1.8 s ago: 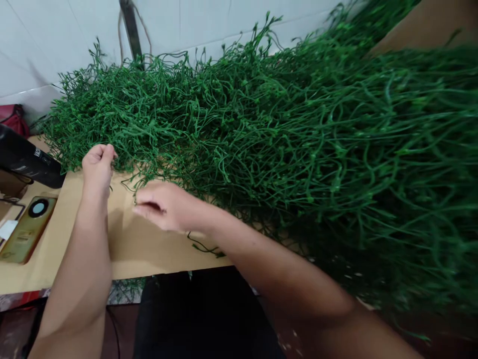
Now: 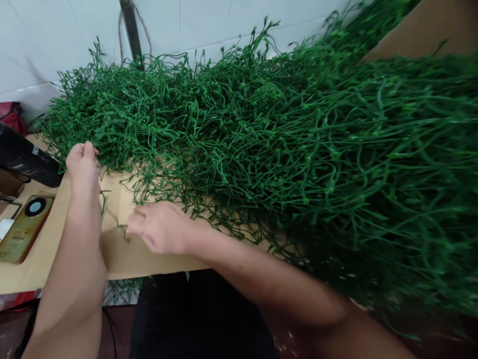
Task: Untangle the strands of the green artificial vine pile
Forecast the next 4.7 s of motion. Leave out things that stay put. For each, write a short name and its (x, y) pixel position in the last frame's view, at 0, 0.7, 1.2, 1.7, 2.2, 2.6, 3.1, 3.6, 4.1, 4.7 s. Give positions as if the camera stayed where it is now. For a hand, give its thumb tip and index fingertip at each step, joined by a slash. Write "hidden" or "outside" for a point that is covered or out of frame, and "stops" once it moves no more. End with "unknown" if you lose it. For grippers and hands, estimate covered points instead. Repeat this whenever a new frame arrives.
small bunch of green vine strands: (125, 157) (154, 164) (151, 162) (142, 155) (130, 160) (152, 166) (153, 161) (149, 157) (146, 159) (105, 163)
right hand: (141, 221)/(140, 224) (165, 166)/(165, 163) (163, 166)/(179, 180) (161, 171)/(181, 184) (172, 168)/(176, 165) (160, 172)/(168, 163) (162, 163)/(178, 179) (164, 162)/(176, 179) (168, 157)/(176, 172) (182, 152)/(183, 173)

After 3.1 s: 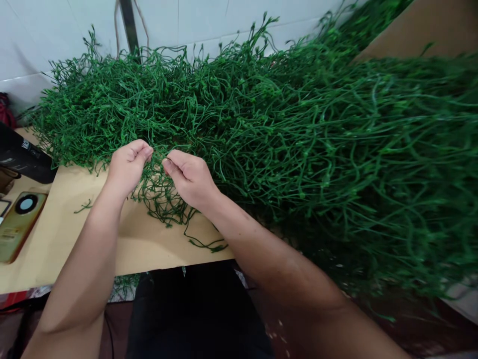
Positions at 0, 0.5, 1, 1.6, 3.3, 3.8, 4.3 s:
small bunch of green vine strands: (152, 157) (147, 152) (145, 155) (101, 158) hidden (52, 315) hidden
left hand: (152, 149)/(148, 161) (143, 147)/(142, 158) (149, 147)/(140, 164) (106, 142)/(104, 157) unknown
right hand: (162, 159)/(177, 176) (163, 158)/(175, 175) (168, 153)/(175, 169) (183, 146)/(184, 169) (185, 163)/(174, 158) (180, 166)/(169, 166) (169, 169)/(165, 169)

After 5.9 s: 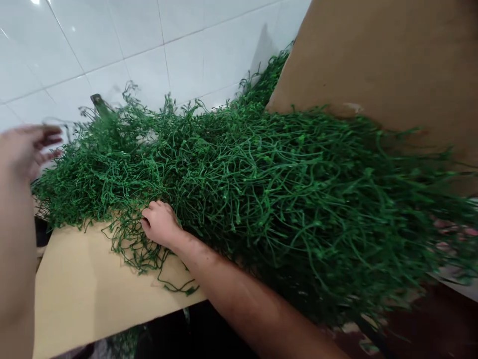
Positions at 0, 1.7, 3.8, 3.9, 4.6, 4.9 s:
tangled clump of green vines: hidden (135, 169) (36, 84) (61, 148) hidden hidden
left hand: (60, 144)/(69, 144) (113, 213)/(113, 226) (99, 204)/(103, 204) (87, 202)/(92, 204) (90, 210)/(93, 213) (92, 203)/(90, 209)
right hand: (143, 220)/(144, 219) (132, 180)/(138, 172) (14, 62)/(28, 77) (43, 141)/(57, 146) (91, 224)/(94, 219) (101, 207)/(105, 209)

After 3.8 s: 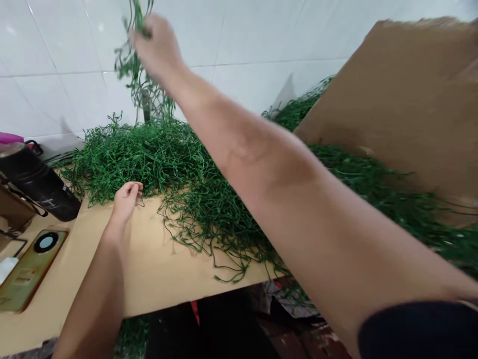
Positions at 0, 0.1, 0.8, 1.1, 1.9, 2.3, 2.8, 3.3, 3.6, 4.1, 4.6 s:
tangled clump of green vines: (139, 55) (136, 119) hidden hidden hidden hidden hidden hidden hidden hidden hidden
handful of green vine sprigs: hidden hidden (133, 207) (139, 198) (133, 194) (126, 203) (124, 204) (133, 196) (135, 193) (135, 192) (141, 190)
left hand: (141, 185)/(142, 186) (133, 179)/(134, 183) (139, 187)/(135, 192) (137, 181)/(133, 187) (125, 174)/(125, 170) (121, 183)/(118, 180) (116, 192)/(115, 186) (132, 183)/(131, 177) (131, 183)/(129, 178) (126, 180)/(124, 178) (120, 179)/(116, 172)
right hand: (134, 29)/(135, 46) (125, 108)/(131, 116) (130, 202)/(130, 199) (147, 187)/(147, 190) (143, 197)/(148, 199) (137, 219)/(145, 224) (153, 220)/(168, 224) (178, 173)/(182, 184) (144, 204)/(149, 191) (144, 193)/(153, 194) (154, 188)/(154, 190)

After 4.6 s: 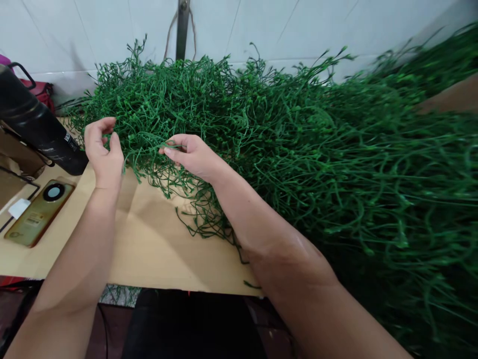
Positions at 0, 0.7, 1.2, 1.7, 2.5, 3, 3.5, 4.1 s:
handful of green vine sprigs: (146, 153) (158, 151) (152, 154) (158, 152) (157, 155) (155, 151) (162, 154) (161, 154)
left hand: (123, 134)/(117, 124) (152, 150)/(151, 156) (155, 147)/(153, 154) (158, 152)/(157, 158) (157, 147)/(156, 154) (161, 145)/(156, 154) (171, 140)/(161, 155) (165, 141)/(164, 149)
right hand: (162, 152)/(162, 155) (166, 151)/(172, 155) (172, 117)/(180, 136) (162, 148)/(176, 157) (245, 69)/(222, 87) (157, 148)/(161, 149) (156, 126)/(176, 146) (356, 31)/(394, 22)

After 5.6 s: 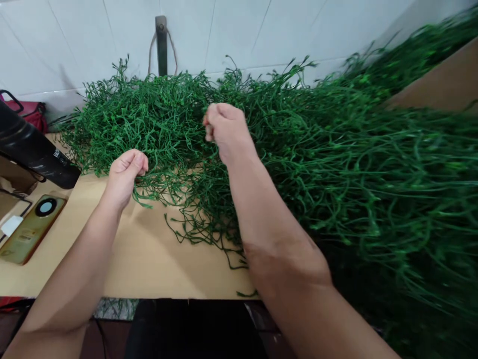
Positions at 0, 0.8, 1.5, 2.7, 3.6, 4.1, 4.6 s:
handful of green vine sprigs: (143, 177) (144, 167) (143, 174) (143, 167) (148, 172) (145, 168) (143, 167)
left hand: (145, 151)/(143, 172) (145, 151)/(145, 168) (147, 159)/(145, 171) (145, 154)/(143, 165) (154, 168)/(145, 177) (146, 162)/(144, 170) (143, 158)/(140, 171)
right hand: (205, 105)/(206, 124) (139, 155)/(152, 160) (151, 142)/(168, 151) (169, 98)/(200, 112) (150, 173)/(159, 176) (148, 171)/(159, 182) (147, 167)/(156, 177)

